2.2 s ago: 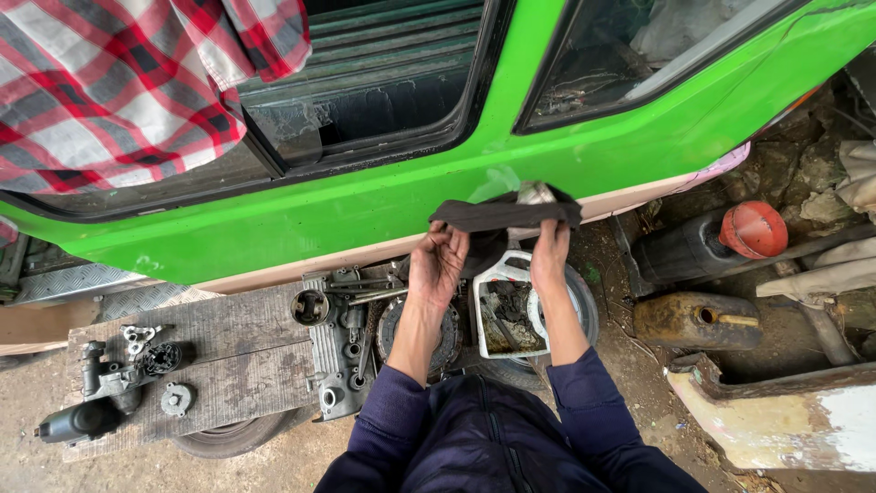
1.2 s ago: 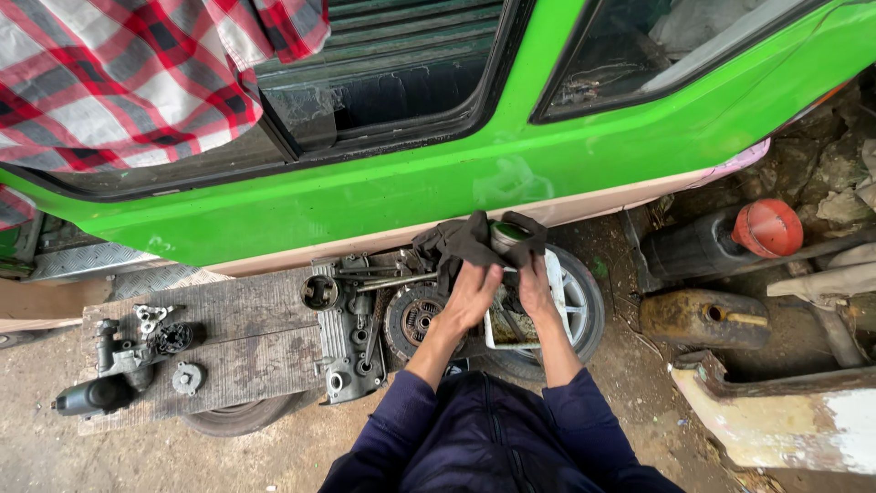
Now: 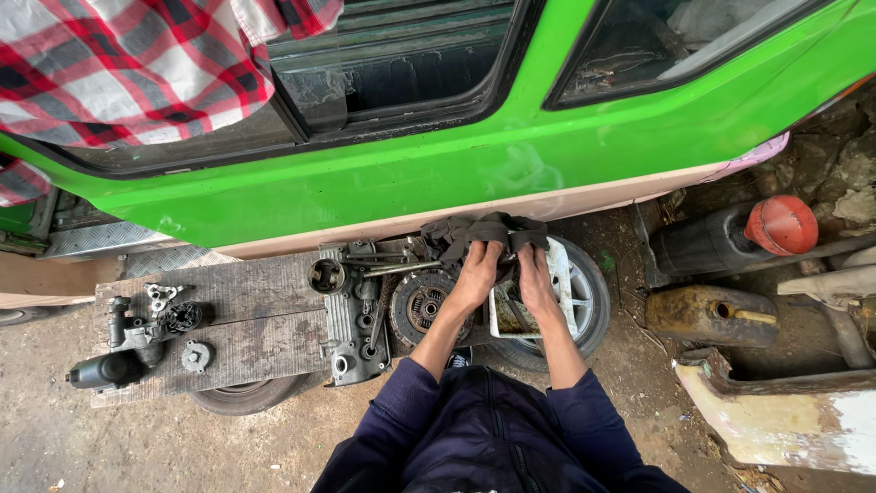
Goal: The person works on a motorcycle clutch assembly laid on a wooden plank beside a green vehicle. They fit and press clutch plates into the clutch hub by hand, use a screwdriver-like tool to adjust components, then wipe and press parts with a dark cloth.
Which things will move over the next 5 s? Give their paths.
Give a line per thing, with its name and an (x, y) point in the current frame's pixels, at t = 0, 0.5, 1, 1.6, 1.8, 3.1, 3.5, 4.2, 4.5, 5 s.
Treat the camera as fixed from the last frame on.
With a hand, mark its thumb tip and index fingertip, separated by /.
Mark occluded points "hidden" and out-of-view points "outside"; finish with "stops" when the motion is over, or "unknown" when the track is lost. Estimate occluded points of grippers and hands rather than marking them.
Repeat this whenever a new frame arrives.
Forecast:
dark cloth rag: (476, 236) (473, 241) (474, 237) (476, 241) (483, 247) (471, 255) (460, 275) (455, 285) stops
metal piston with dark crown: (504, 238) (500, 248) (493, 227) (492, 235) (492, 243) (462, 268) (413, 301) (412, 331) (408, 325) (418, 322)
small slim cleaning brush: hidden hidden hidden hidden hidden hidden (513, 326) (501, 308) (517, 302) (529, 302)
left hand: (496, 241)/(497, 242) (481, 233)/(468, 230) (483, 246)/(488, 240) (481, 251)/(484, 239) (471, 250)/(484, 239) (435, 263)/(467, 260) (385, 294)/(412, 283) (385, 324)/(409, 317) (382, 321)/(408, 312) (391, 313)/(417, 306)
right hand: (529, 245)/(521, 233) (522, 241)/(515, 233) (511, 244)/(499, 245) (506, 264)/(509, 246) (508, 275)/(511, 259) (471, 302)/(480, 284) (511, 334)/(514, 326) (493, 322)/(517, 309) (511, 318)/(519, 307) (521, 321)/(534, 308)

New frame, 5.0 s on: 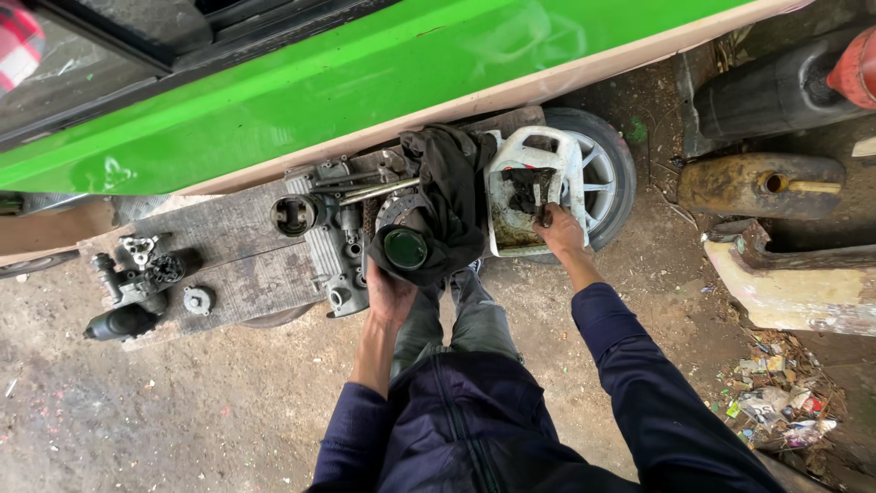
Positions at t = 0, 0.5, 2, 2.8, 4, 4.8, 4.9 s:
dark cloth rag: (445, 199) (456, 169) (456, 172) (449, 164) stops
metal piston with dark crown: (404, 248) (452, 190) (454, 170) (438, 166) (444, 171) stops
small slim cleaning brush: (538, 200) (544, 175) (470, 172) (452, 185) (460, 202) stops
left hand: (372, 243)/(401, 230) (418, 183)/(446, 171) (422, 145)/(447, 139) (401, 143)/(435, 134) stops
right hand: (529, 223)/(544, 206) (543, 205)/(554, 176) (493, 202)/(474, 175) (473, 198)/(450, 178) (477, 211)/(452, 187) (477, 214)/(458, 194) (484, 210)/(468, 188)

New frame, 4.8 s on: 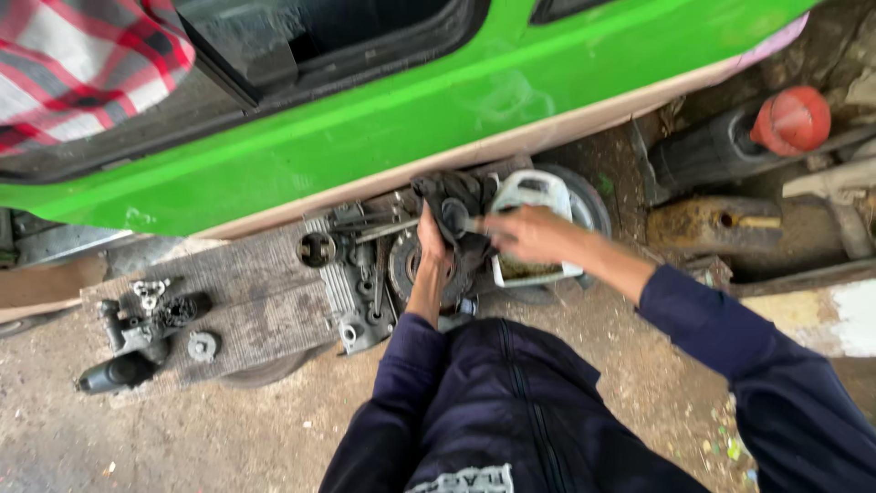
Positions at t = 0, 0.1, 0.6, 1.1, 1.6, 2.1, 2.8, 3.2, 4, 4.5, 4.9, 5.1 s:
metal piston with dark crown: (456, 215) (454, 211) (451, 215) (444, 217) (459, 213) (459, 210) (457, 225) (452, 235) (451, 238) (448, 238) stops
small slim cleaning brush: (478, 226) (476, 228) (482, 218) (534, 205) (484, 211) (478, 222) (467, 239) (473, 238) (477, 240) (473, 237) (494, 227) (487, 236)
left hand: (422, 187)/(447, 182) (422, 187)/(446, 181) (419, 189)/(448, 184) (416, 191)/(443, 186) (422, 193)/(461, 185) (432, 196)/(461, 193) (429, 204)/(452, 205) (427, 209)/(447, 214) (433, 213)/(442, 214) (426, 210)/(437, 213) (416, 208)/(442, 201) (417, 208)/(445, 204)
right hand: (492, 240)/(474, 223) (497, 237)/(480, 220) (501, 243)/(471, 220) (531, 224)/(539, 200) (502, 230)/(483, 201) (493, 245)/(474, 214) (487, 250)/(465, 229) (488, 252)/(466, 230) (488, 256)/(467, 239) (484, 248)/(464, 230) (504, 247)/(493, 223) (498, 258)/(483, 231)

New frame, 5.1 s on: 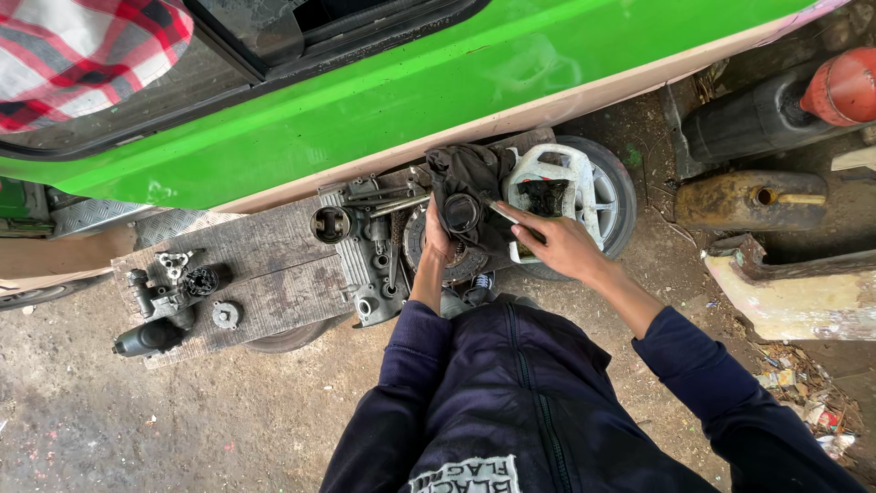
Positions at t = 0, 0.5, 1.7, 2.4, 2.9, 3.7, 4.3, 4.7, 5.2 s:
metal piston with dark crown: (460, 211) (467, 193) (451, 241) (465, 246) (464, 250) (464, 253) (458, 254) stops
small slim cleaning brush: (504, 212) (490, 206) (473, 255) (486, 253) (475, 257) (479, 255) (474, 257) (472, 250) (465, 253)
left hand: (433, 182)/(462, 178) (444, 183)/(451, 178) (458, 261)/(417, 230) (473, 266)/(446, 226) (471, 276)/(444, 226) (469, 276)/(446, 226) (462, 280)/(437, 226) stops
right hand: (515, 235)/(500, 207) (503, 228)/(491, 203) (483, 269)/(471, 246) (490, 266)/(480, 253) (487, 269)/(475, 257) (484, 263)/(474, 253) (478, 272)/(466, 254) (477, 266)/(466, 249) (474, 265)/(463, 247)

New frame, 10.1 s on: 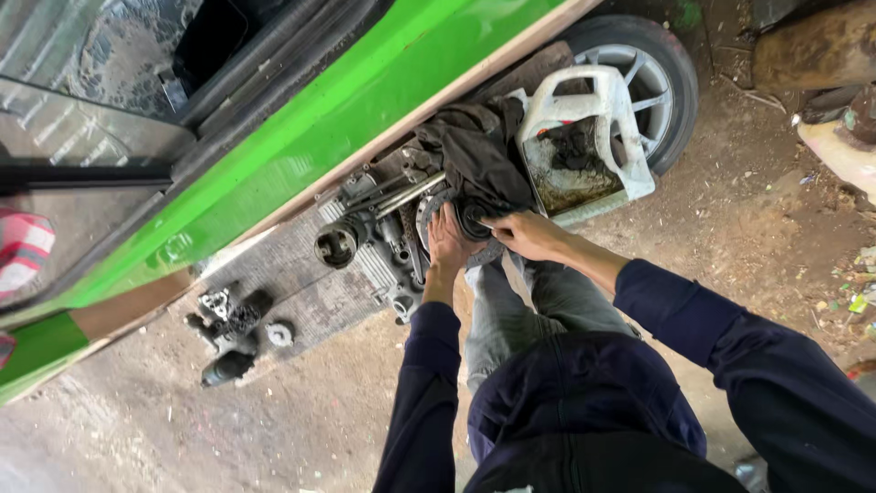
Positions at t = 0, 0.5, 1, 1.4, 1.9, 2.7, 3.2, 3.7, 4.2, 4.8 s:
small slim cleaning brush: (489, 225) (501, 222) (494, 219) (498, 210) (497, 209) (496, 207) (499, 221) (493, 227) (493, 224) (499, 236)
right hand: (499, 234)/(484, 221) (503, 236)/(488, 223) (499, 237)/(485, 222) (504, 223)/(495, 202) (508, 221)/(497, 202) (509, 222)/(498, 206) (507, 236)/(497, 220) (501, 238)/(502, 231) (507, 242)/(510, 243) (506, 243)/(510, 239)

